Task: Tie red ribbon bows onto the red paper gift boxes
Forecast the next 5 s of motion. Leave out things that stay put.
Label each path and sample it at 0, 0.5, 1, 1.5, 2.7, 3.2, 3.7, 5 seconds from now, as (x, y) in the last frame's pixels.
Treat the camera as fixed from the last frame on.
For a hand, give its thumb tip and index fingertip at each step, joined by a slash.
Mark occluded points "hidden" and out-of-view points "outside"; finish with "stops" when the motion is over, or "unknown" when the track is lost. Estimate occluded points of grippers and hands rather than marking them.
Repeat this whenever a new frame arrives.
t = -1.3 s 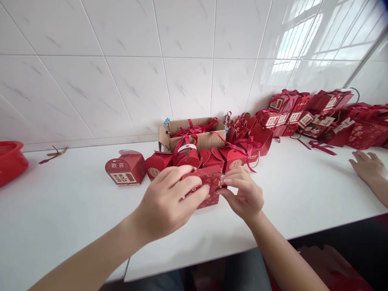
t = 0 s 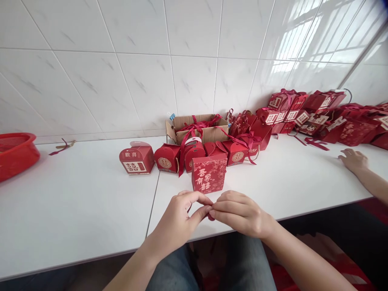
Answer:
short red handle strap: (211, 213) (208, 207) (209, 205) (203, 178) (203, 184) (206, 179) hidden hidden
left hand: (211, 207)/(213, 211) (207, 201)/(209, 208) (212, 190)/(214, 184) (201, 168)/(192, 151) (204, 176)/(207, 174) (201, 174)/(204, 172) (198, 170)/(200, 169) (202, 173)/(205, 171)
right hand: (216, 217)/(210, 219) (216, 209)/(209, 211) (221, 200)/(218, 199) (217, 171)/(218, 171) (213, 179)/(217, 174) (215, 173)/(215, 175) (220, 171)/(218, 175) (217, 172)/(215, 174)

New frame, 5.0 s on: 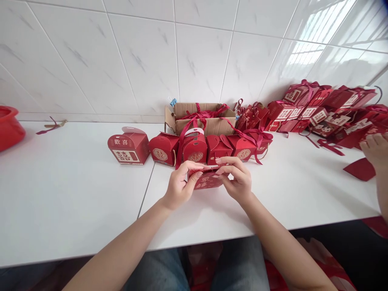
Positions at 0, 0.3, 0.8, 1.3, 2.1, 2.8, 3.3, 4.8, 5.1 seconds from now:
red floral gift box with lettering: (207, 178) (208, 177) (214, 182) (214, 187) (215, 176) (215, 176) (215, 175) (206, 166) (205, 167)
short red handle strap: hidden hidden (186, 181) (200, 167) (216, 165) (215, 165) (213, 172) (207, 188) (205, 193)
left hand: (201, 172)/(204, 170) (202, 178)/(206, 177) (197, 187)/(193, 178) (187, 161)/(187, 158) (217, 161)/(226, 160) (222, 167)/(225, 167) (217, 173)/(224, 174) (200, 180)/(208, 178) (199, 185)/(209, 183)
right hand: (219, 172)/(217, 175) (215, 175)/(219, 169) (224, 171)/(228, 172) (218, 179)/(223, 179) (222, 181)/(223, 177) (223, 178)/(224, 174) (222, 178)/(222, 175) (215, 180)/(211, 182) (214, 185)/(210, 188)

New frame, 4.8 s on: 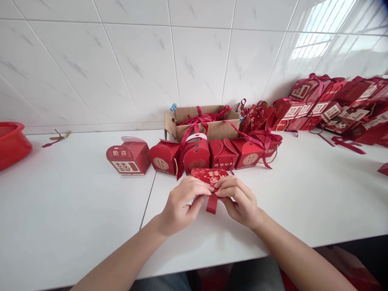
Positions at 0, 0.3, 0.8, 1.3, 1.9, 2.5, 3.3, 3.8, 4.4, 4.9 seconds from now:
red floral gift box with lettering: (210, 179) (209, 179) (209, 182) (209, 184) (228, 181) (245, 186) (285, 137) (281, 134) (276, 131) (276, 131)
short red handle strap: (212, 204) (210, 209) (210, 204) (210, 207) (237, 154) (249, 156) hidden hidden hidden hidden
left hand: (204, 194)/(213, 193) (203, 200)/(214, 197) (200, 198)/(211, 196) (202, 199)/(212, 197) (206, 186)/(196, 163) (213, 200)/(213, 181) (205, 186)/(201, 169) (202, 181)/(200, 169) (202, 187)/(201, 171) (188, 165)/(185, 150)
right hand: (221, 193)/(216, 197) (220, 199)/(216, 203) (215, 206)/(218, 196) (220, 200)/(217, 204) (238, 169)/(251, 162) (246, 204)/(257, 178) (275, 144)/(297, 138) unknown

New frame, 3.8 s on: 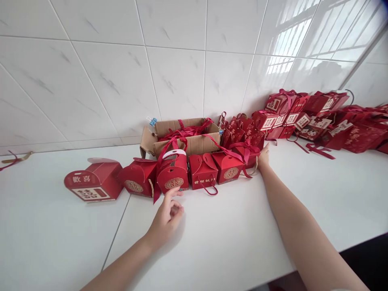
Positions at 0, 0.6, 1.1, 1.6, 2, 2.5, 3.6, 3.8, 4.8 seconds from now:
round-topped red gift box with gold emblem: (173, 173) (173, 173) (174, 178) (175, 201) (195, 234) (194, 227) (193, 228) (192, 229) (181, 219)
left hand: (181, 206)/(180, 191) (181, 214)/(180, 195) (163, 191)/(160, 174) (156, 210)/(161, 206) (173, 264)/(179, 244) (178, 265)/(182, 213) (160, 244)/(153, 217) (191, 266)/(161, 211) (174, 209)/(182, 202)

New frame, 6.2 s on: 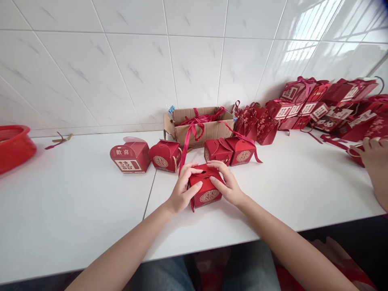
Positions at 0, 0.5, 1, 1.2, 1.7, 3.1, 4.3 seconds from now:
long red satin ribbon: (187, 138) (187, 138) (186, 136) (193, 149) (210, 230) (235, 247) (218, 241)
left hand: (200, 181)/(203, 174) (194, 153)/(196, 155) (186, 131)/(189, 131) (190, 149)/(197, 142) (207, 240)/(212, 243) (181, 282)/outside outside
right hand: (212, 177)/(207, 168) (213, 172)/(212, 160) (234, 160)/(233, 145) (235, 170)/(242, 154) (233, 236)/(230, 248) (287, 209)/(274, 211) (299, 171)/(287, 174)

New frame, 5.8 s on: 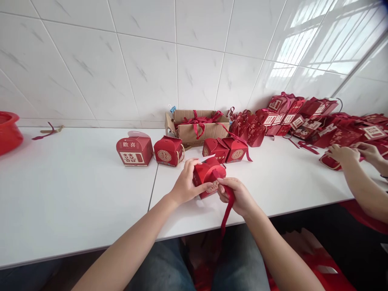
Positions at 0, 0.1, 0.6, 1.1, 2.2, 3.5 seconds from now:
long red satin ribbon: (229, 209) (229, 209) (229, 209) (232, 206) (229, 206) (219, 185)
left hand: (212, 185)/(203, 165) (213, 186)/(205, 164) (213, 188)/(208, 165) (215, 191)/(209, 167) (212, 186)/(210, 172) (202, 157)/(200, 161)
right hand: (218, 178)/(225, 192) (219, 179)/(227, 193) (217, 176)/(224, 191) (219, 174)/(228, 186) (216, 178)/(221, 182) (217, 155)/(222, 164)

